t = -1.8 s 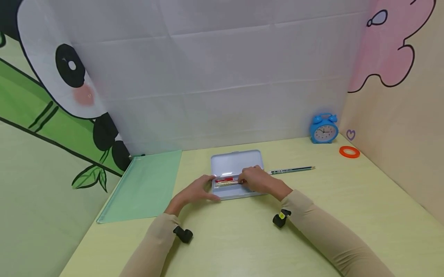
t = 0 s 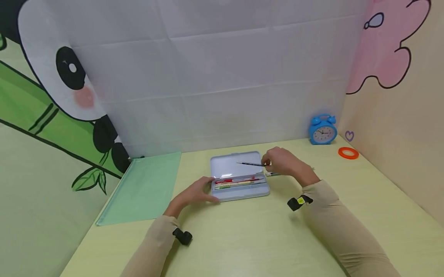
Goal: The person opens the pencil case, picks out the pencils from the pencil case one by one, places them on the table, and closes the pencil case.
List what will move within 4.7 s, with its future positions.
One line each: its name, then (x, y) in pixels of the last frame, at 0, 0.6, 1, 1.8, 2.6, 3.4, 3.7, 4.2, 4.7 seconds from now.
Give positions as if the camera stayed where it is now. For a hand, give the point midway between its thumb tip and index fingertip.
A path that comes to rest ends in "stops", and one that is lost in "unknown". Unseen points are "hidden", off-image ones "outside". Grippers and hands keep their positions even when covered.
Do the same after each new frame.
dark blue pencil: (259, 165) (288, 172) (290, 177) (292, 178) (288, 177) stops
right hand: (257, 167) (282, 172) (288, 176) (288, 177) (285, 177) stops

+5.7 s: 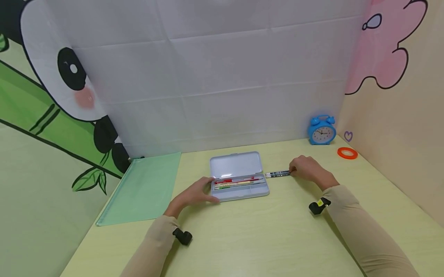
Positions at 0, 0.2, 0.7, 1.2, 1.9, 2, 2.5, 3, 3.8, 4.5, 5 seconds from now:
right hand: (284, 174) (284, 174) (285, 173) (283, 171) (262, 174) (259, 175) (243, 176) stops

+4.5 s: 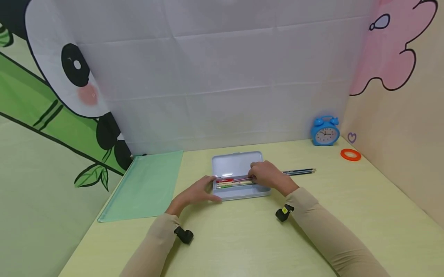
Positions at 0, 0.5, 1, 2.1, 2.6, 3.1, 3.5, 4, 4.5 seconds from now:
red pencil: (239, 179) (240, 178) (240, 178) (274, 163) (290, 167) (293, 176) stops
right hand: (244, 179) (246, 178) (247, 178) (280, 166) (293, 170) (294, 177) stops

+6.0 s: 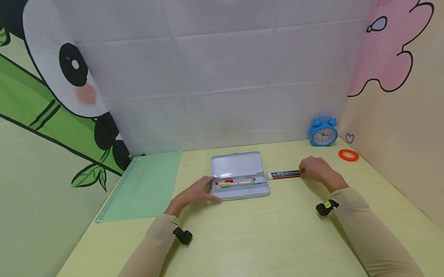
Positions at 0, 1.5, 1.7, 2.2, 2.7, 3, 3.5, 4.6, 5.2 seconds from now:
right hand: (293, 176) (280, 169) (272, 173) (253, 186) (248, 190) (246, 184) (241, 185) (243, 182) (242, 179)

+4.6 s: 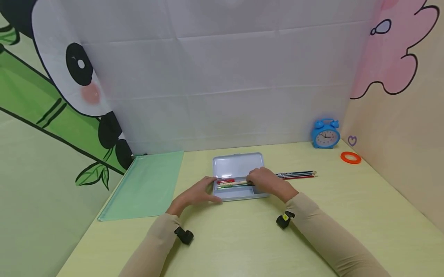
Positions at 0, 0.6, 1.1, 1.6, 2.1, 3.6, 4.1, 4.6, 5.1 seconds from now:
dark green pencil: (241, 184) (241, 182) (241, 179) (251, 170) (264, 166) (297, 184) (294, 183) stops
right hand: (244, 183) (244, 180) (245, 178) (255, 171) (266, 168) (298, 182) (295, 181) stops

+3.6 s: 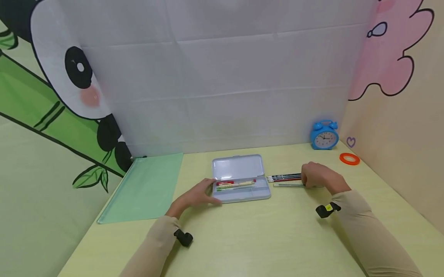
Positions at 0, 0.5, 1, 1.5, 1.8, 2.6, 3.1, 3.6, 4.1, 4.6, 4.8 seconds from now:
right hand: (297, 184) (294, 183) (293, 182) (293, 181) (293, 181) (294, 180) (292, 180) (290, 181) (290, 180) (286, 178) (284, 177)

